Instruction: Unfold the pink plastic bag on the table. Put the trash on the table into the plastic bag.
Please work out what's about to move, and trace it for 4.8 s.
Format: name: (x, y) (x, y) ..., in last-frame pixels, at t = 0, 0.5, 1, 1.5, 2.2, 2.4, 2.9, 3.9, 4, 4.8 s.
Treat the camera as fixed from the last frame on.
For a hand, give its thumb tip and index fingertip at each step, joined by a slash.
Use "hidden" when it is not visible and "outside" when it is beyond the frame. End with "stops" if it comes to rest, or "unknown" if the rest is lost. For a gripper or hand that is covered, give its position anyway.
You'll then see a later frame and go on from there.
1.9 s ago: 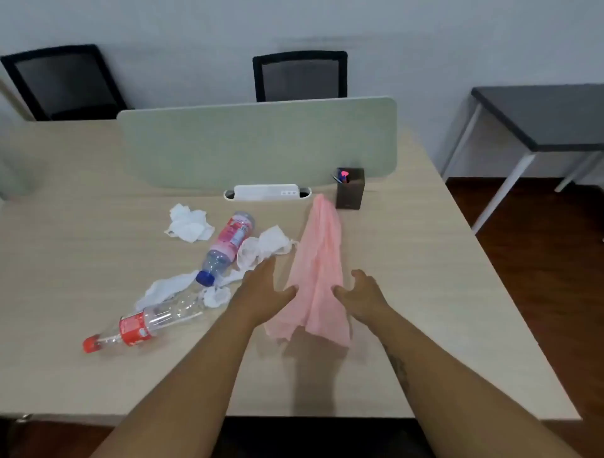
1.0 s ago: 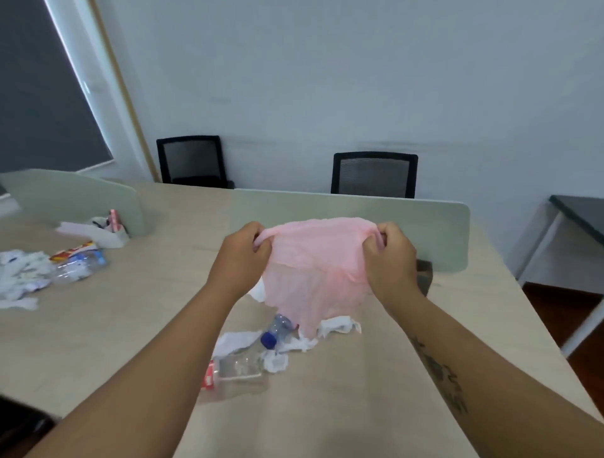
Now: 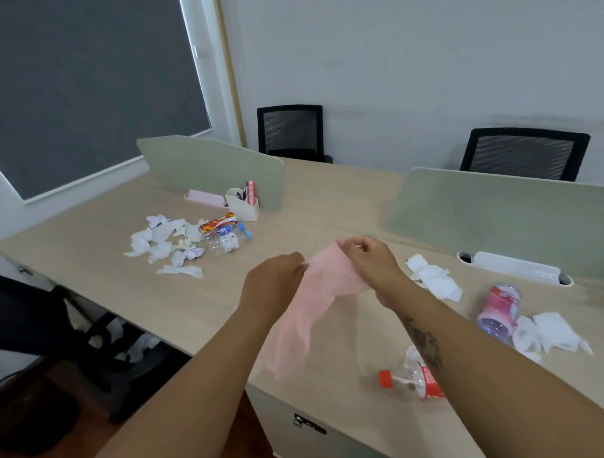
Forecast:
pink plastic bag: (310, 297) (318, 268) (303, 249) (313, 232) (330, 226) (338, 235) (327, 257) (358, 272) (360, 271) (379, 267)
clear cola bottle with red cap: (427, 381) (427, 381) (427, 381) (427, 381) (427, 381) (427, 381) (427, 381) (378, 337) (365, 325) (408, 283)
flat white tissue: (413, 357) (413, 357) (413, 357) (413, 357) (413, 357) (413, 357) (413, 357) (413, 357) (413, 357) (432, 350)
left hand: (300, 262)/(297, 265) (286, 209)/(272, 197) (284, 215)/(276, 200) (282, 182)/(284, 186) (290, 179)/(288, 181) (300, 184)/(299, 185) (313, 213)/(309, 219) (375, 232)/(369, 246) (379, 233)/(371, 247) (389, 249)/(378, 264)
right hand: (339, 239)/(342, 242) (370, 229)/(365, 231) (358, 241)/(361, 248) (365, 232)/(370, 239) (410, 228)/(410, 222) (405, 239)/(403, 240) (378, 274)/(376, 280) (359, 359)/(383, 327) (353, 350)/(368, 315) (415, 359)/(433, 343)

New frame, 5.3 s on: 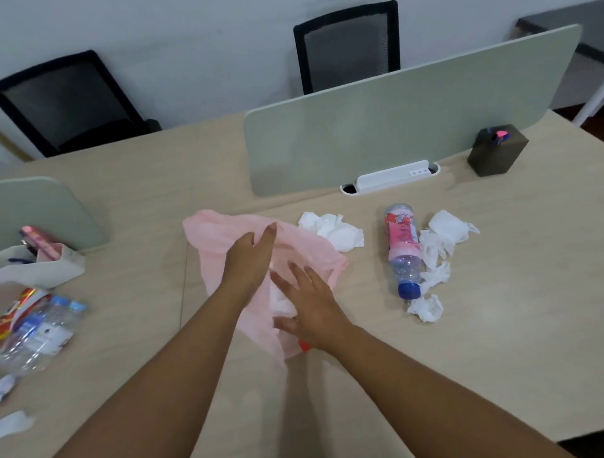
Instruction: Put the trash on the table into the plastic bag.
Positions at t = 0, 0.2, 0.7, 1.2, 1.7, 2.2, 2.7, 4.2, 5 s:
pink plastic bag: (262, 269) (276, 271) (283, 267) (277, 265) (281, 265) (273, 262) (274, 260) (258, 260) (266, 256)
pink-label bottle with blue cap: (403, 249) (403, 249) (403, 249) (403, 249) (398, 242) (321, 263) (294, 228) stops
small twisted white tissue: (427, 306) (427, 306) (416, 304) (316, 290) (312, 284) (312, 284) (312, 284) hidden hidden
crumpled white tissue wad: (332, 231) (332, 231) (332, 231) (332, 231) (332, 231) (332, 231) (332, 231) (318, 225) (279, 257)
left hand: (269, 220)/(270, 237) (282, 220)/(274, 251) (305, 231)/(296, 246) (293, 216)/(285, 240) (302, 207)/(297, 228) (281, 193)/(277, 216) (286, 200)/(286, 218) (250, 223)/(245, 242) (260, 196)/(249, 212)
right hand: (270, 317)/(270, 271) (341, 303)/(348, 286) (415, 322)/(408, 325) (300, 317)/(311, 259) (394, 294)/(402, 254) (339, 319)/(327, 280) (332, 280)/(337, 251) (326, 250)/(319, 217) (292, 277)/(291, 276)

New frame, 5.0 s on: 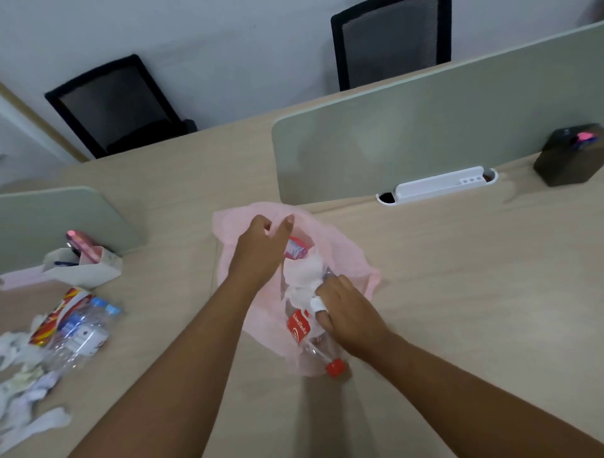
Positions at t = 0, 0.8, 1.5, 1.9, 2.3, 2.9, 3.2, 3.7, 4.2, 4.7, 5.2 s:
pink plastic bag: (293, 279) (283, 287) (220, 240) (159, 288) (117, 366) (113, 359) (110, 359) (127, 357) (151, 344) (162, 341) (159, 346)
clear cola bottle with red cap: (304, 330) (303, 337) (226, 265) (185, 347) (109, 395) hidden hidden hidden (119, 380) (123, 382) (130, 376)
pink-label bottle with blue cap: (300, 253) (321, 289) (243, 320) (179, 346) hidden hidden hidden hidden hidden hidden hidden
long crumpled white tissue: (300, 295) (270, 325) hidden hidden hidden hidden hidden hidden hidden hidden hidden
crumpled white tissue wad: (307, 279) (292, 287) hidden hidden hidden hidden hidden hidden hidden hidden hidden
bunch of tissue strip and paper scraps: (30, 401) (30, 401) (30, 401) (30, 401) (30, 401) (30, 401) (35, 398) (53, 427) (43, 445) (34, 378) (140, 400)
left hand: (288, 213)/(275, 229) (218, 247)/(218, 257) (56, 218)/(77, 235) (19, 298)/(35, 308) outside/(1, 390) (64, 418)/(20, 381) (55, 407)/(49, 395) (76, 418)/(72, 420) (82, 398)/(82, 410) (18, 337)/(79, 330) (161, 337)/(137, 306)
right hand: (320, 303)/(319, 300) (370, 277)/(370, 285) (320, 151)/(307, 163) (216, 201)/(196, 217) (128, 276)/(108, 279) (94, 279)/(89, 268) (96, 278)/(90, 271) (116, 276)/(109, 279) (162, 273)/(146, 284) (170, 266)/(149, 278) (174, 267)/(158, 274)

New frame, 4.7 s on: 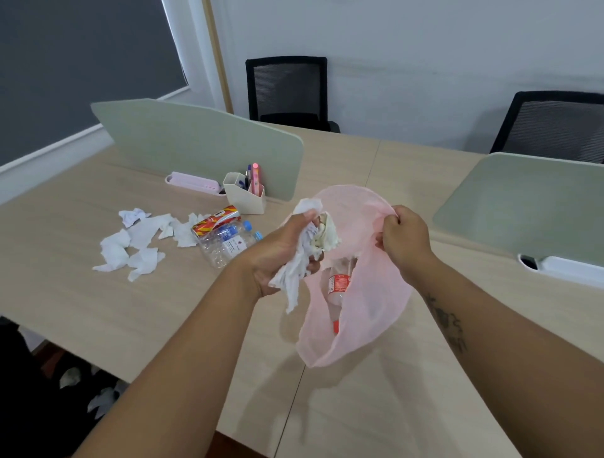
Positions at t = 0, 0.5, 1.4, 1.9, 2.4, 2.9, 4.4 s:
pink plastic bag: (357, 274) (348, 277) (295, 254) (300, 261) (318, 273) (319, 283) (279, 239)
clear cola bottle with red cap: (340, 285) (341, 284) hidden hidden hidden (327, 279) hidden
bunch of tissue strip and paper scraps: (307, 247) (323, 308) (277, 272) (286, 273) (292, 284) (300, 305) hidden
pair of small clear water bottles: (229, 244) (229, 244) (235, 243) (220, 263) (234, 259) (304, 273) (259, 241)
left hand: (322, 214)/(337, 232) (343, 271)/(318, 240) (243, 256)/(231, 228) (232, 282)/(219, 258) (242, 296)/(237, 263) (314, 297)/(301, 264) (206, 245)/(204, 229)
right hand: (396, 222)/(376, 222) (397, 223)/(377, 223) (325, 189)/(315, 184) (332, 197)/(322, 194) (345, 209)/(329, 211) (370, 229)/(350, 229) (290, 171)/(281, 170)

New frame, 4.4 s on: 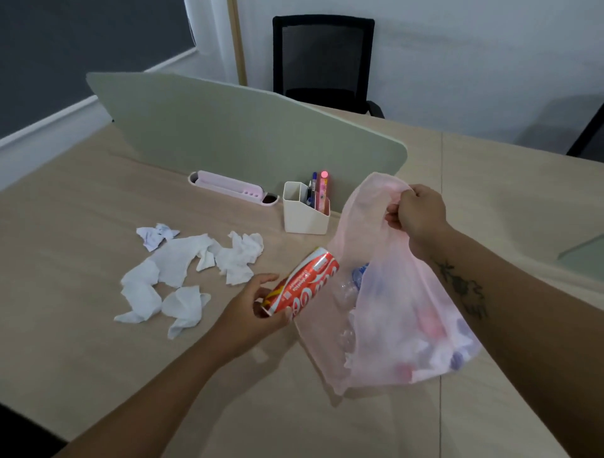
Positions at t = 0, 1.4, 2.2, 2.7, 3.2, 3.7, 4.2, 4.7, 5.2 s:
pink plastic bag: (392, 297) (396, 322) (403, 311) (396, 318) (393, 320) (395, 306) (391, 318) (382, 315) (383, 316)
pair of small clear water bottles: (354, 293) (347, 298) (358, 332) hidden hidden hidden hidden hidden hidden
ragged white tissue: (236, 255) (244, 254) (386, 258) (326, 310) (321, 308) (342, 335) (323, 327) (302, 309) (307, 309)
bunch of large white tissues: (165, 286) (165, 286) (165, 286) (165, 286) (183, 297) (365, 264) (326, 284) (308, 266) (316, 265)
crumpled white paper ball: (157, 235) (157, 235) (157, 235) (157, 235) (157, 235) (157, 235) (157, 235) (157, 235) (269, 249)
left hand: (294, 309)/(280, 278) (253, 270)/(246, 262) (402, 266)/(379, 252) (241, 282)/(218, 269) (205, 294)/(195, 303) (376, 272)/(365, 254) (271, 276)/(251, 235) (195, 241)/(176, 224) (272, 249)/(272, 253)
right hand: (410, 201)/(391, 196) (389, 222)/(374, 220) (439, 233)/(418, 229) (366, 240)/(347, 236) (356, 228)/(340, 226) (424, 215)/(402, 214) (371, 226)/(353, 223) (346, 215)/(329, 210) (367, 217)/(351, 218)

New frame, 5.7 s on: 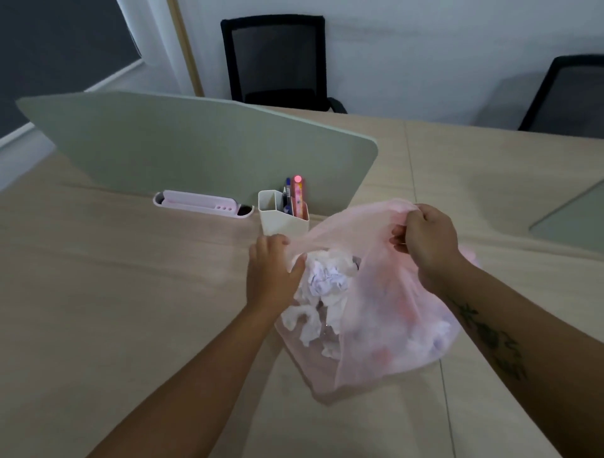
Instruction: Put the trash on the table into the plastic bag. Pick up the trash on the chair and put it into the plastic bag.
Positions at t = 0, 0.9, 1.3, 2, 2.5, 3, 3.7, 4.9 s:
pink plastic bag: (373, 297) (329, 213) (283, 276) (284, 287) (249, 316) stops
bunch of large white tissues: (330, 269) (346, 236) (323, 285) hidden hidden hidden hidden hidden
left hand: (306, 255)/(286, 244) (219, 117)/(222, 142) (195, 248)/(189, 250) outside outside outside outside outside
right hand: (417, 222)/(394, 217) (537, 151)/(509, 153) (430, 266)/(396, 257) (258, 452)/(241, 423) outside outside outside/(169, 450) outside/(173, 448)

